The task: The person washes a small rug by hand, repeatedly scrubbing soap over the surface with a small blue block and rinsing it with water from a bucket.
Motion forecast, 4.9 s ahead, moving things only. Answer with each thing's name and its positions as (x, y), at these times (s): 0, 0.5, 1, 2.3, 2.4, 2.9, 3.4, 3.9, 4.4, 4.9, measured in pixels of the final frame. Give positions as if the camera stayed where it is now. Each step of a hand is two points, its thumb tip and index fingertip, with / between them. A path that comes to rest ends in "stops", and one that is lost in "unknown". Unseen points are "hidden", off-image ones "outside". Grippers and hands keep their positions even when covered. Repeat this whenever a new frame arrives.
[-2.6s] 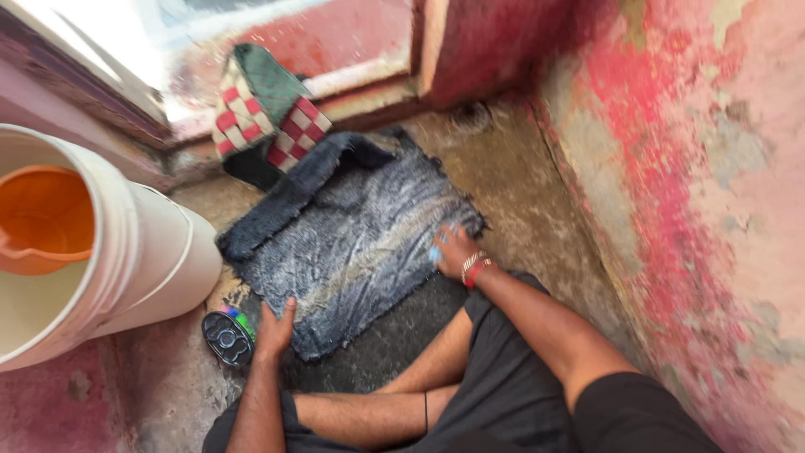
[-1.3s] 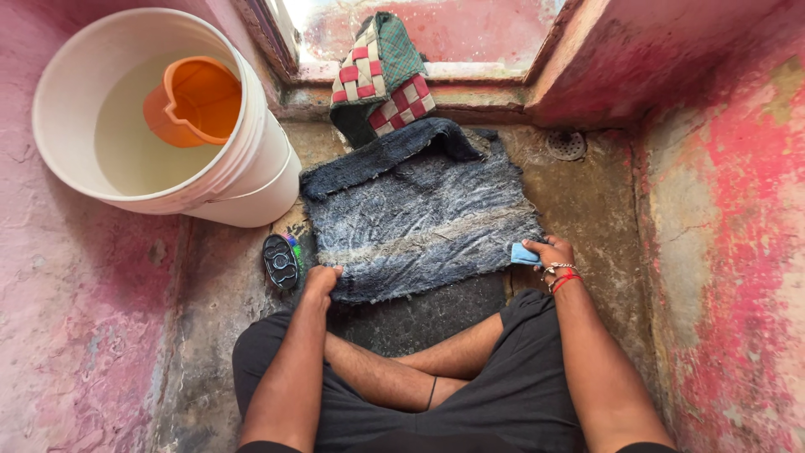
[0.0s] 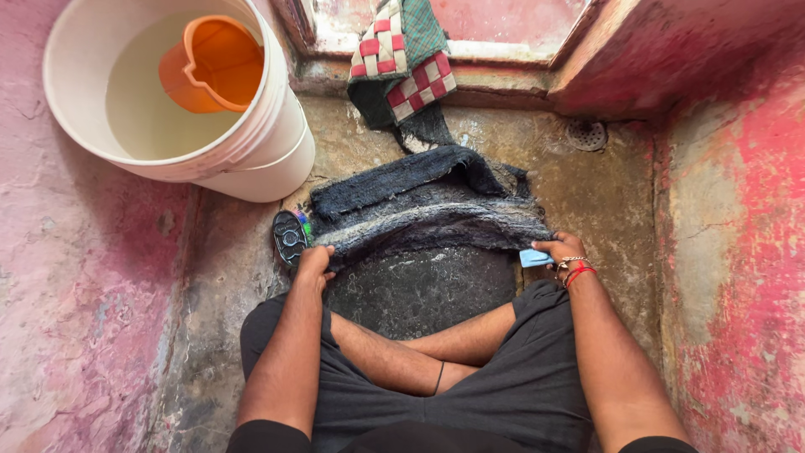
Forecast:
blue and grey striped rug: (425, 208) (423, 204) (421, 210) (416, 228) (422, 221) (430, 220) (423, 204) (423, 192) stops
small blue soap bar: (535, 258) (497, 238) (502, 264) (479, 213) (477, 202) (480, 191) (483, 203) (441, 193) (393, 163) (360, 156)
left hand: (332, 248)/(329, 248) (364, 225)/(365, 191) (364, 255)/(377, 244) (367, 212)/(356, 180) (367, 198)/(356, 162) (357, 205)/(354, 199) (359, 169)/(342, 144) (359, 228)/(335, 201) (345, 230)/(331, 195) (338, 232)/(332, 198)
right hand: (533, 244)/(546, 234) (494, 221)/(492, 193) (498, 240)/(480, 226) (478, 198)/(488, 166) (479, 189)/(489, 155) (484, 180)/(502, 144) (491, 204)/(491, 189) (440, 203)/(438, 187) (392, 178)/(383, 163) (363, 168)/(354, 154)

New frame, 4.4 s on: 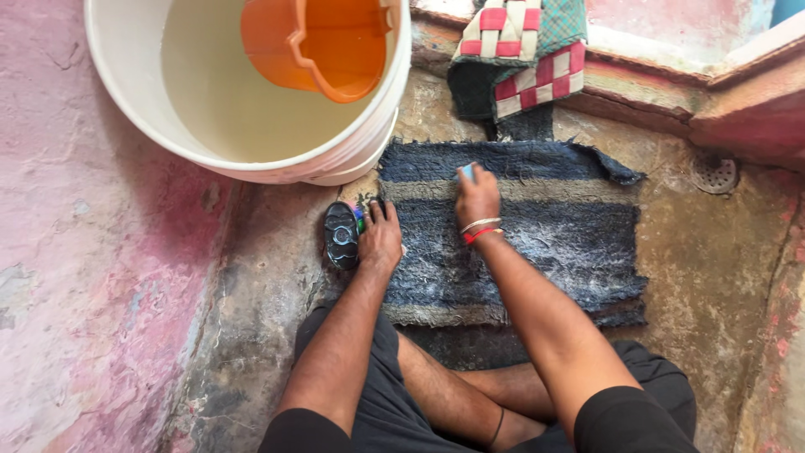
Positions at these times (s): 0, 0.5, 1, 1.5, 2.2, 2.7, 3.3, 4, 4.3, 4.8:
small blue soap bar: (467, 172) (430, 157) (386, 182) (419, 148) (411, 213) (403, 219) (419, 196) (413, 153) (418, 215) (447, 233)
right hand: (461, 190)/(454, 170) (430, 173)/(424, 153) (403, 200)/(381, 184) (426, 165)/(415, 141) (436, 230)/(409, 217) (425, 225)/(402, 223) (430, 205)/(406, 200) (419, 186)/(409, 160) (429, 226)/(417, 216) (464, 254)/(446, 235)

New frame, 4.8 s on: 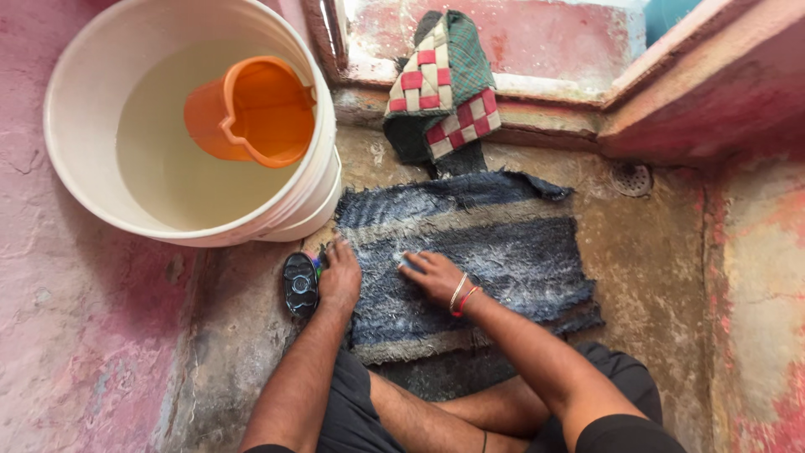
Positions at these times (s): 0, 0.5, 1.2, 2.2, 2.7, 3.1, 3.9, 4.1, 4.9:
small blue soap bar: (404, 263) (427, 242) (425, 231) (462, 199) (450, 190) (460, 179) (435, 188) (460, 191) (513, 215)
left hand: (351, 284)/(346, 234) (381, 291)/(373, 242) (380, 303)/(376, 245) (382, 304)/(376, 245) (380, 301)/(376, 243) stops
right hand: (423, 281)/(403, 265) (430, 267)/(419, 245) (433, 243)/(411, 230) (463, 213)/(452, 195) (459, 208)/(450, 179) (461, 195)/(458, 171) (439, 211)/(427, 194) (466, 212)/(453, 190) (522, 235)/(505, 219)

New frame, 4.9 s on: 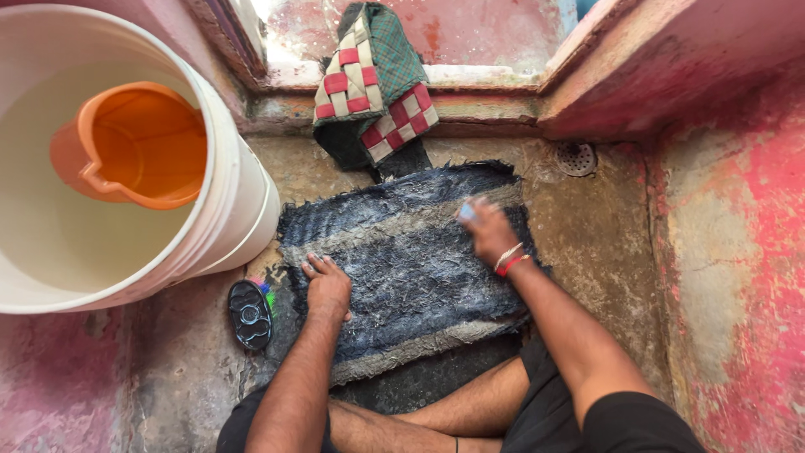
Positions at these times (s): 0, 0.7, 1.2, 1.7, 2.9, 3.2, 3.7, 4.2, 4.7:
small blue soap bar: (467, 211) (505, 204) (498, 201) (462, 236) (366, 275) (411, 275) (478, 253) (488, 238) (502, 232)
right hand: (479, 230)/(459, 217) (498, 214)/(494, 197) (498, 216)/(489, 196) (479, 251)/(455, 239) (371, 289)/(356, 273) (421, 286)/(403, 278) (493, 272)/(475, 254) (494, 247)/(487, 231) (502, 240)/(500, 225)

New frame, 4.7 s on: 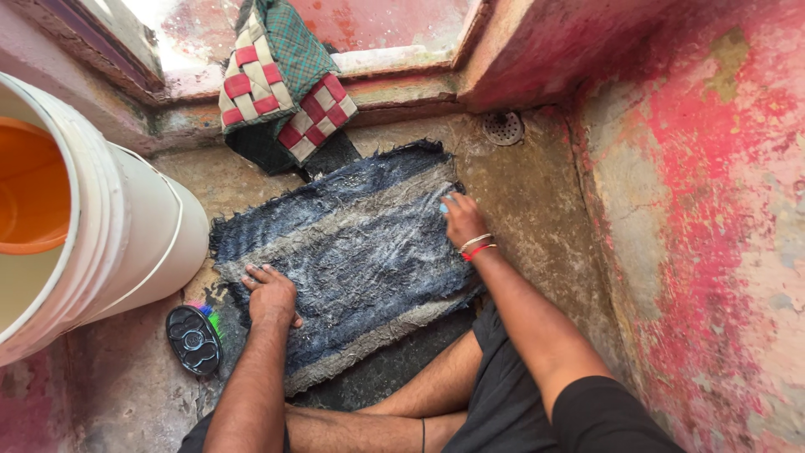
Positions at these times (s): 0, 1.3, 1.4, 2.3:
small blue soap bar: (445, 206) (434, 188) (449, 203) (400, 165)
right hand: (447, 214)/(442, 200) (433, 194)/(428, 177) (412, 203)/(407, 185) (412, 177)/(393, 164)

